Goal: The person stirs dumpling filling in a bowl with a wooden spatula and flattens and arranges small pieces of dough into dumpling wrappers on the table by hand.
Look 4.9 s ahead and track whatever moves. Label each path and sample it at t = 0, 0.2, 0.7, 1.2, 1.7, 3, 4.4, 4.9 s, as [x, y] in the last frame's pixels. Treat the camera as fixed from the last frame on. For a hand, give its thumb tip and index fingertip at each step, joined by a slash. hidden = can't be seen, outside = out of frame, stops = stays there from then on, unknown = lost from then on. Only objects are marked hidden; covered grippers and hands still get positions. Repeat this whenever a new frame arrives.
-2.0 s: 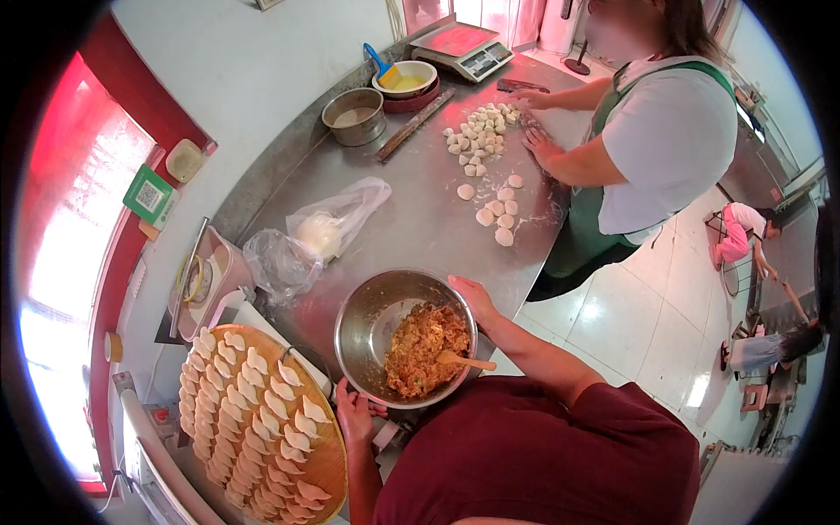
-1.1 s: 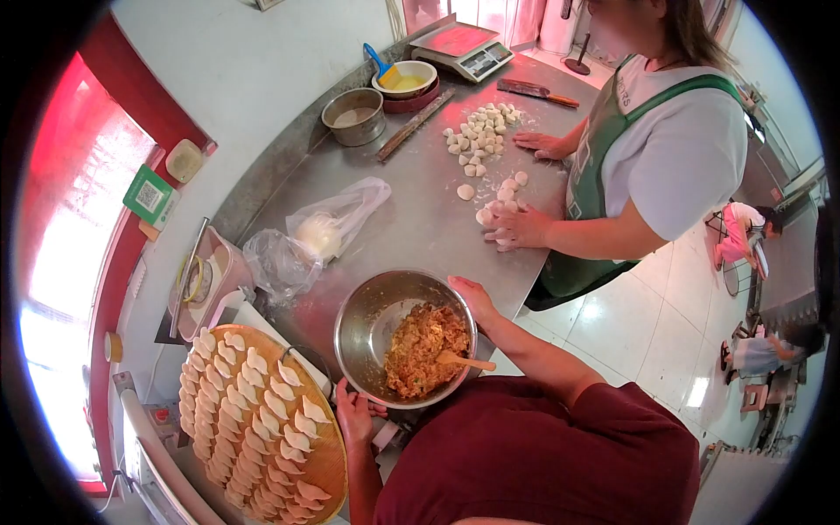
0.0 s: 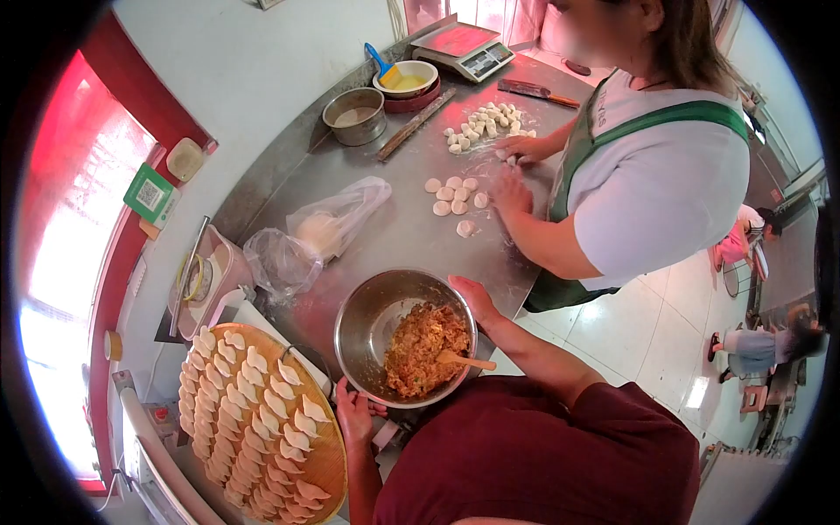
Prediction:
left hand: [362, 392]/[350, 377] [362, 392]/[351, 377] [361, 392]/[351, 377] [364, 392]/[350, 374] [362, 394]/[353, 377] [370, 419]/[351, 392] [374, 418]/[347, 388] [222, 446]/[154, 421]

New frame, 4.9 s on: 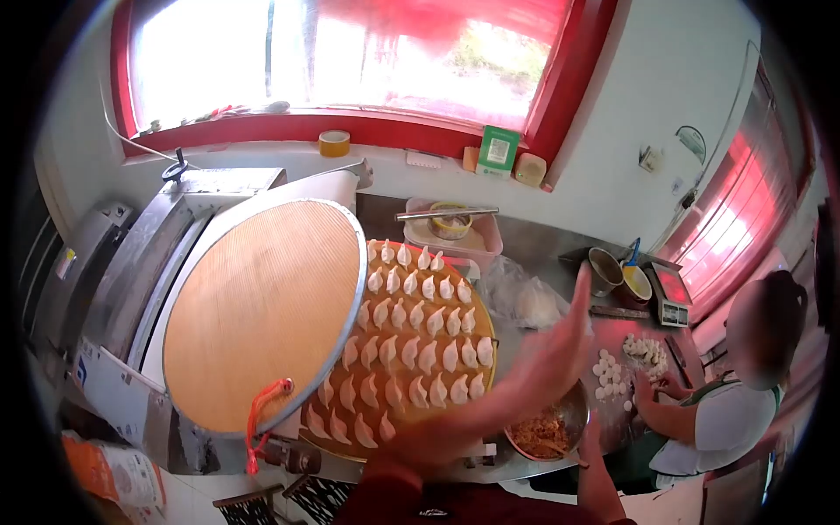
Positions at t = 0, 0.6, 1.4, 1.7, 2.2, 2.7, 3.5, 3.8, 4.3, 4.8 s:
wooden spatula: [567, 455] [567, 455] [567, 455] [567, 455] [567, 455] [570, 438] [529, 387] [550, 363] [540, 361] [551, 358]
left hand: [591, 340]/[574, 274] [507, 436]/[501, 434] [495, 450]/[495, 444] [496, 450]/[496, 446] [495, 446]/[494, 448] [522, 441]/[525, 435] [517, 434]/[515, 429] stops
right hand: [596, 408]/[580, 410] [595, 407]/[579, 409] [596, 408]/[584, 412] [594, 409]/[580, 410] [592, 424]/[587, 421] [572, 445]/[573, 438] [537, 376]/[534, 378] [558, 359]/[558, 362] [546, 351]/[547, 353] [554, 352]/[555, 354]

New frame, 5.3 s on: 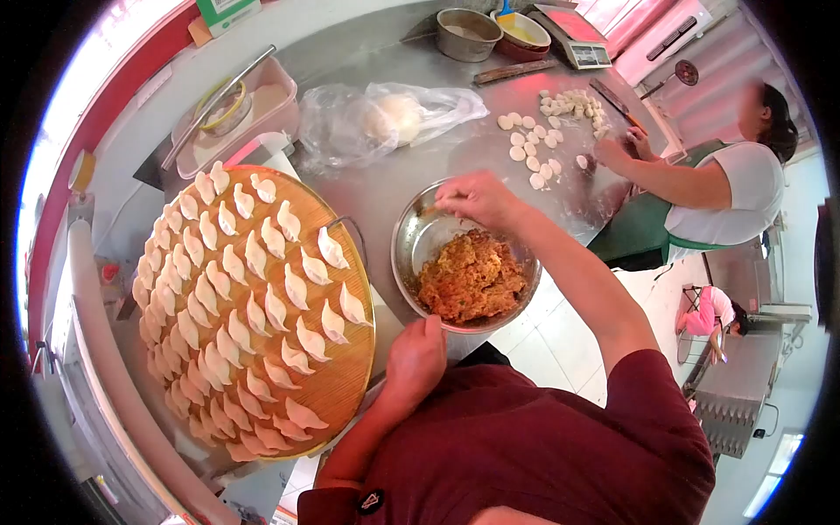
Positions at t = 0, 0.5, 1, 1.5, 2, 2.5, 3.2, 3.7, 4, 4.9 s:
wooden spatula: [444, 207] [506, 209] [528, 284] [479, 311] [461, 299] [546, 284] [527, 294] [520, 290] [520, 285] [485, 298]
steel bowl of filling: [466, 257] [466, 257] [469, 256] [476, 258] [477, 259] [480, 260] [480, 261] [481, 261] [481, 262] [482, 253]
right hand: [443, 212]/[442, 210] [509, 195]/[512, 194] [541, 294]/[548, 295] [497, 306]/[499, 304] [479, 291]/[480, 290] [558, 285]/[556, 284] [540, 288]/[538, 292] [537, 275]/[536, 280] [539, 280]/[537, 279] [535, 276]/[529, 285]

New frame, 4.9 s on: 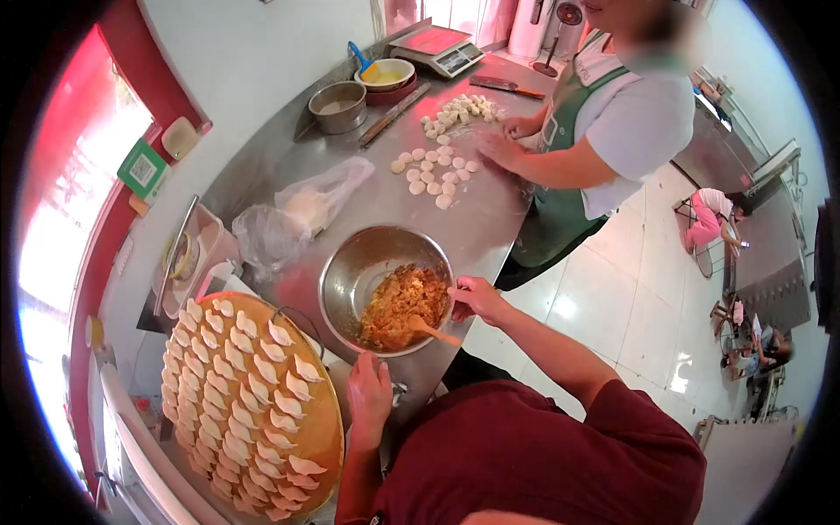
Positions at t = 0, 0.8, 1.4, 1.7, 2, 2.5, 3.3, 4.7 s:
steel bowl of filling: [387, 290] [391, 288] [384, 287] [382, 287] [370, 280] stops
left hand: [384, 366]/[375, 360] [389, 365]/[382, 365] [376, 367]/[371, 367] [374, 367]/[369, 366] [371, 363]/[365, 364] [367, 365]/[362, 367] [367, 361]/[362, 367] [365, 368]/[355, 363]
right hand: [450, 286]/[453, 296] [456, 250]/[454, 259] [429, 228]/[423, 223] [417, 221]/[408, 224] [399, 221]/[401, 227] [377, 214]/[381, 219] [379, 210]/[393, 216] [379, 207]/[389, 216]

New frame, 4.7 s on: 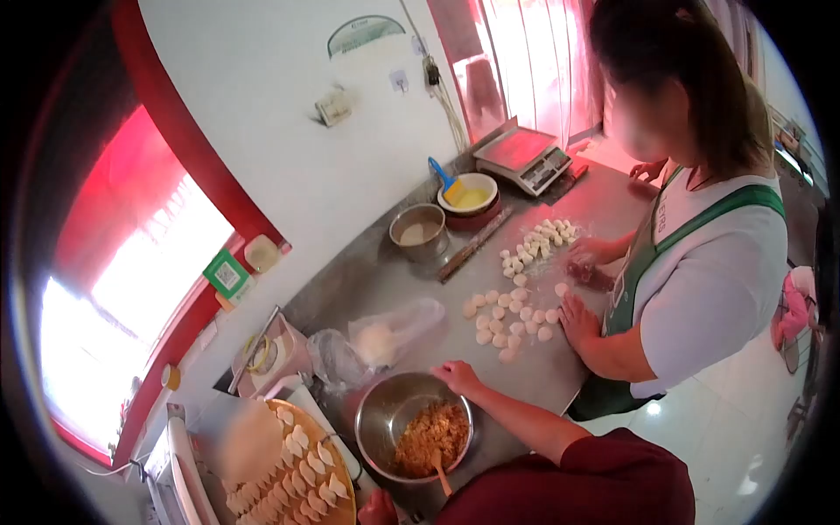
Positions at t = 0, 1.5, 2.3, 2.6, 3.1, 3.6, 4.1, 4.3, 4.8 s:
small dough piece: hidden [514, 276] [476, 375] [490, 372] [491, 383] [488, 370] [484, 356] stops
right hand: [432, 370]/[443, 375] [505, 283]/[504, 281] [471, 365]/[475, 363] [488, 375]/[490, 367] [486, 388]/[486, 378] [464, 375]/[458, 355] [485, 370]/[481, 345] [502, 321]/[510, 299] [506, 283]/[509, 277]

